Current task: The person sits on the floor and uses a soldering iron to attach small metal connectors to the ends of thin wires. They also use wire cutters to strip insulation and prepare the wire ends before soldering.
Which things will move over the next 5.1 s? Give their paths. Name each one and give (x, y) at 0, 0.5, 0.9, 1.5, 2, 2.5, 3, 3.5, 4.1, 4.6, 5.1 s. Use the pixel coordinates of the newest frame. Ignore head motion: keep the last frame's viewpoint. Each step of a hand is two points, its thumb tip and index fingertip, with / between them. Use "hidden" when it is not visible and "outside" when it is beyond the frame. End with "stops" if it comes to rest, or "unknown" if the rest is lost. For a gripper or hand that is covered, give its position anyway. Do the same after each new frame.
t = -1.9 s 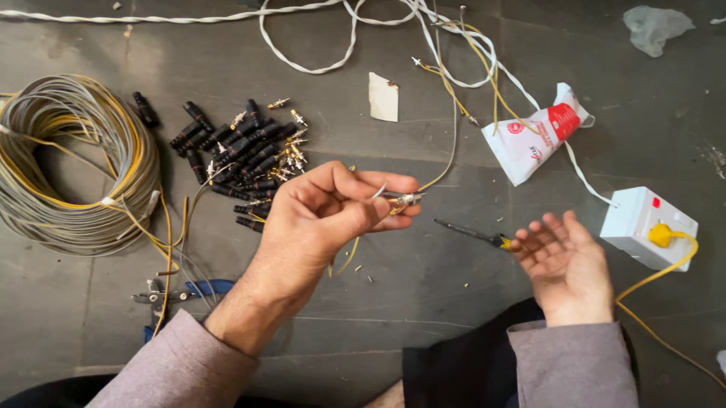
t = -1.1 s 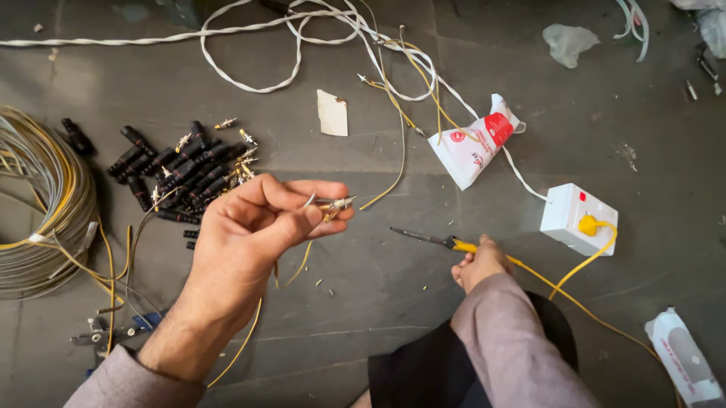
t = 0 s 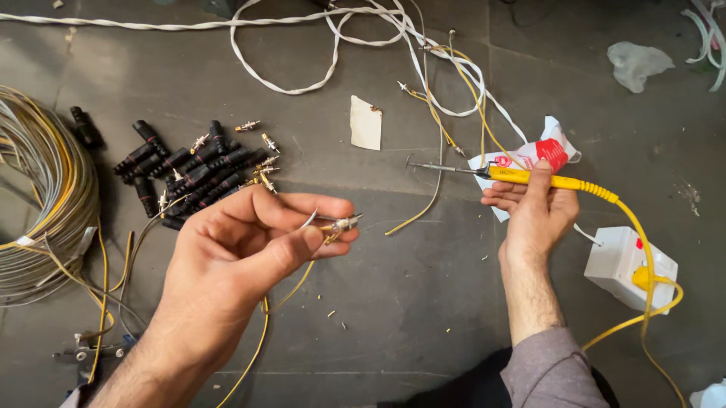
yellow soldering iron: (509, 176) (507, 176) (506, 175) (505, 175) (505, 178) (506, 180) (529, 192) (560, 236) (551, 273) (546, 273) (546, 280)
thin yellow-grey wire with metal connector: (335, 227) (336, 226) (338, 228) (340, 232) (336, 230) (331, 221) (316, 207) (321, 217) (324, 222) stops
left hand: (305, 231)/(302, 235) (308, 233)/(305, 237) (309, 236)/(303, 239) (317, 238)/(309, 240) (316, 236)/(304, 239) (307, 225)/(302, 228) (298, 206)/(290, 210) (304, 216)/(292, 222) (308, 222)/(291, 226) (312, 223)/(297, 229) (311, 224)/(297, 229)
right hand: (547, 162)/(523, 167) (544, 163)/(522, 168) (542, 162)/(520, 167) (542, 161)/(519, 167) (542, 162)/(517, 171) (541, 165)/(518, 171) (559, 177)/(530, 189) (608, 220)/(564, 235) (631, 275)/(585, 275) (623, 277)/(593, 266) (628, 296)/(593, 273)

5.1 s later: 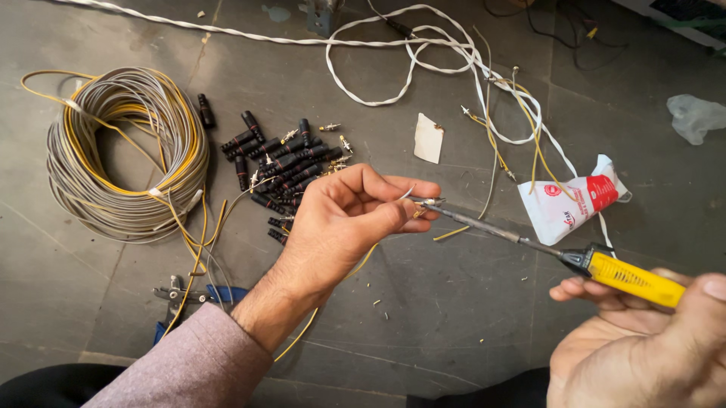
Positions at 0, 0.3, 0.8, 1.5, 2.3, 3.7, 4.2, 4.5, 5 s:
yellow soldering iron: (618, 274) (619, 275) (618, 279) (618, 280) (617, 279) (617, 284) (616, 285) (625, 287) (561, 247)
right hand: (700, 300)/(662, 282) (700, 303)/(659, 285) (710, 311)/(649, 292) (710, 314)/(652, 293) (709, 316)/(659, 287) (709, 329)/(650, 303) (710, 332)/(648, 302) (705, 346)/(648, 308) (725, 302)/(692, 266)

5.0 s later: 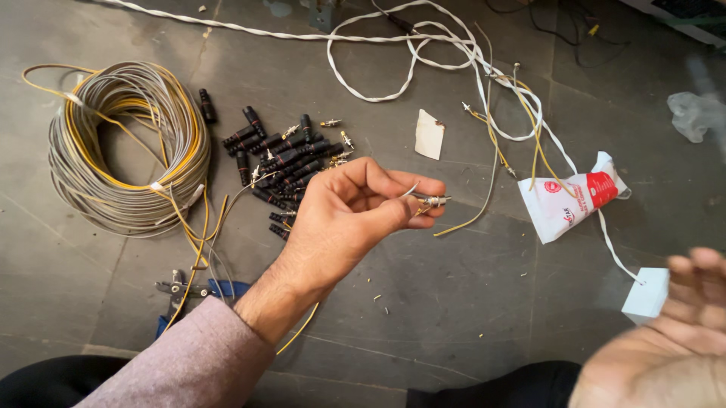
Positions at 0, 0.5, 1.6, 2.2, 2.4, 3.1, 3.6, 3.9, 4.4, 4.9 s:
yellow soldering iron: (565, 245) (498, 202) (484, 201) (518, 196) (518, 200) (537, 204) (514, 204) (503, 204) (491, 203) (669, 234)
thin yellow-grey wire with metal connector: (424, 203) (450, 233) (460, 239) (477, 251) (478, 253) (487, 257) (485, 256) (481, 255) (473, 252) (452, 218)
left hand: (409, 201)/(394, 203) (432, 235)/(419, 231) (445, 247)/(439, 236) (457, 252)/(454, 241) (463, 254)/(460, 242) (462, 270)/(458, 257) (458, 263)/(457, 253) (458, 268)/(458, 252) (458, 263)/(445, 256) (435, 226)/(430, 224)
right hand: outside/(698, 266) (494, 245)/(512, 212) (498, 245)/(512, 212) (498, 273)/(537, 231) (496, 276)/(536, 244) (509, 277)/(557, 250) (515, 276)/(536, 239) (503, 267)/(526, 227) (512, 256)/(516, 221) outside/(676, 247)

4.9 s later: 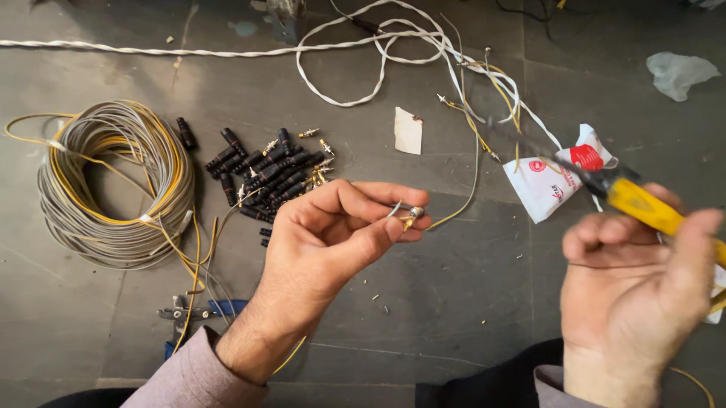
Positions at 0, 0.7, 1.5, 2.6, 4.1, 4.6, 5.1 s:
yellow soldering iron: (638, 203) (620, 252) (616, 251) (626, 267) (661, 267) (692, 182) (677, 199)
thin yellow-grey wire with metal connector: (407, 216) (401, 210) (401, 213) (401, 212) (399, 209) (410, 227) (434, 249)
left hand: (393, 227)/(386, 225) (382, 217)/(379, 220) (383, 219)/(377, 222) (382, 216)/(372, 219) (380, 212)/(369, 215) (385, 222)/(380, 236) (400, 249)/(394, 259)
right hand: (716, 234)/(646, 215) (709, 260)/(637, 264) (702, 260)/(632, 267) (710, 290)/(649, 274) (713, 291)/(660, 263) (710, 266)/(661, 239) (703, 264)/(658, 234)

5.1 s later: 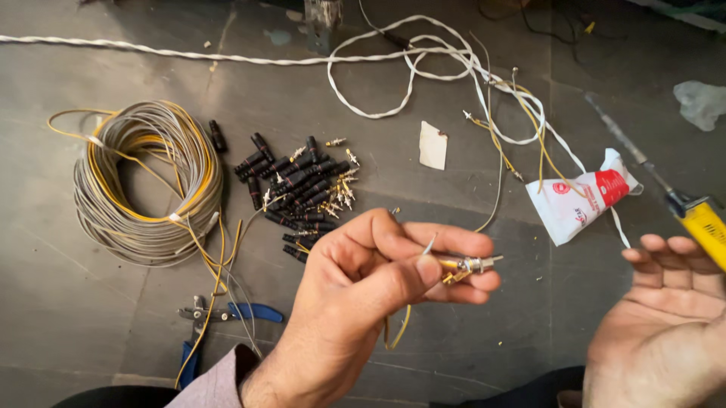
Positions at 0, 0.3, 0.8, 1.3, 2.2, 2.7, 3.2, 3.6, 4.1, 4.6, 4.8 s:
yellow soldering iron: (708, 230) (677, 236) (657, 239) (649, 238) (637, 235) (648, 237) (642, 231) (640, 230) (635, 227) (629, 224) (626, 223)
thin yellow-grey wire with metal connector: (459, 265) (460, 285) (450, 278) (446, 273) (445, 248) (447, 250) (449, 246) (450, 245) (450, 243) (466, 261) (474, 272)
left hand: (426, 264)/(420, 273) (431, 281)/(415, 288) (419, 273)/(405, 277) (412, 262)/(412, 275) (427, 258)/(425, 248) (422, 257)/(418, 255) (417, 250)/(421, 262) (417, 251)/(424, 264) (419, 248)/(422, 263) (434, 266)/(435, 273) (444, 274)/(440, 280)
right hand: outside/(688, 265) (708, 294)/(683, 260) (714, 295)/(665, 259) (720, 277)/(661, 250) (702, 274)/(649, 245) (716, 274)/(663, 245) (710, 266)/(659, 238) (704, 266)/(654, 243) (698, 262)/(649, 236) (688, 256)/(644, 233) (687, 252)/(643, 230)

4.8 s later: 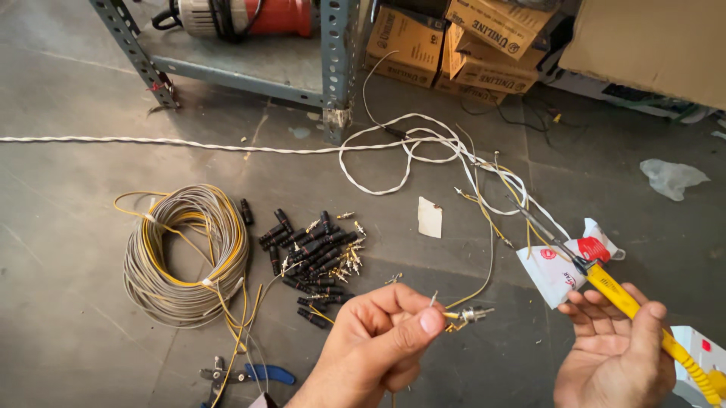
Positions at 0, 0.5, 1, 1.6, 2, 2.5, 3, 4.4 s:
yellow soldering iron: (606, 284) (535, 261) (487, 262) (475, 265) (471, 269) (476, 271) (488, 269) (486, 266)
thin yellow-grey wire with metal connector: (456, 316) (448, 287) (447, 293) (439, 292) (435, 297) (440, 294) (444, 291) (446, 304)
left hand: (431, 317)/(430, 324) (432, 286)/(433, 295) (431, 288)/(430, 299) (426, 288)/(423, 301) (423, 290)/(417, 299) (426, 287)/(425, 283) (427, 280)/(427, 278) (445, 306)/(434, 304)
right hand: (661, 311)/(623, 291) (518, 299)/(541, 268) (462, 309)/(488, 273) (454, 308)/(475, 275) (447, 313)/(467, 279) (454, 309)/(476, 284) (462, 308)/(487, 288) (458, 313)/(483, 286)

